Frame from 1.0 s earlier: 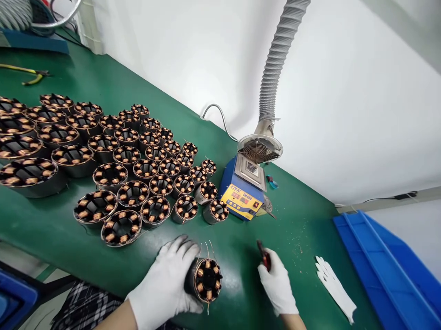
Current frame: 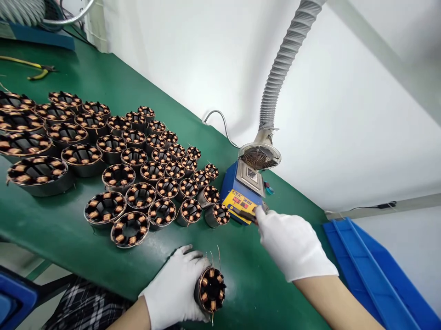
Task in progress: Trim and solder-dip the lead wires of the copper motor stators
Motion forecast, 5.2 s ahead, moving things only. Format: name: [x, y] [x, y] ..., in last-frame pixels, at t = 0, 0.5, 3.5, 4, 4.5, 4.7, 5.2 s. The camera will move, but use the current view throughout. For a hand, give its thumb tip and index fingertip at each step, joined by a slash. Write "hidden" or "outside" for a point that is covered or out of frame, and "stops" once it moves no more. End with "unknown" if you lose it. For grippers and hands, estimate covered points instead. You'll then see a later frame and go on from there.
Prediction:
red-handled cutting pliers: [247, 214] [231, 264] hidden [233, 249] stops
copper-wound motor stator: [210, 289] [211, 289] outside outside outside outside hidden
copper-wound motor stator: [130, 231] [130, 231] [130, 231] [130, 231] [136, 242] [175, 264] [190, 278]
left hand: [208, 329]/[210, 275] [208, 324]/[210, 273] outside outside [139, 252]/[140, 249] [146, 288]/[176, 268] [178, 300]/[197, 279]
right hand: [267, 227]/[260, 220] [242, 266]/[242, 265] unknown

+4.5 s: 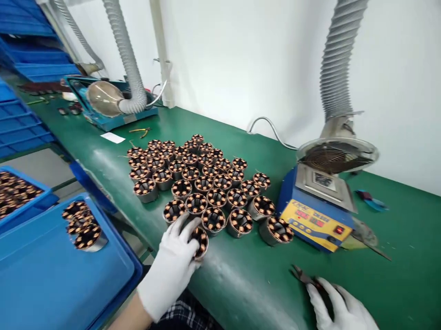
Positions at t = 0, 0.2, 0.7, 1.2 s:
copper-wound motor stator: [196, 243] [230, 275] [247, 296] [259, 314]
left hand: [199, 253]/[199, 250] [205, 289]/[231, 278] [237, 318]/[256, 302] [254, 326]/[262, 311]

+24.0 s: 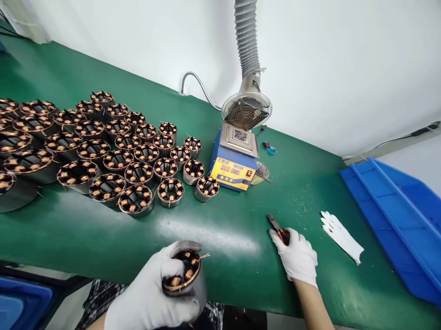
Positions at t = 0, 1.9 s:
red-handled cutting pliers: [280, 232] [238, 277]
right hand: [273, 231]/[283, 229] [225, 290]/[218, 270]

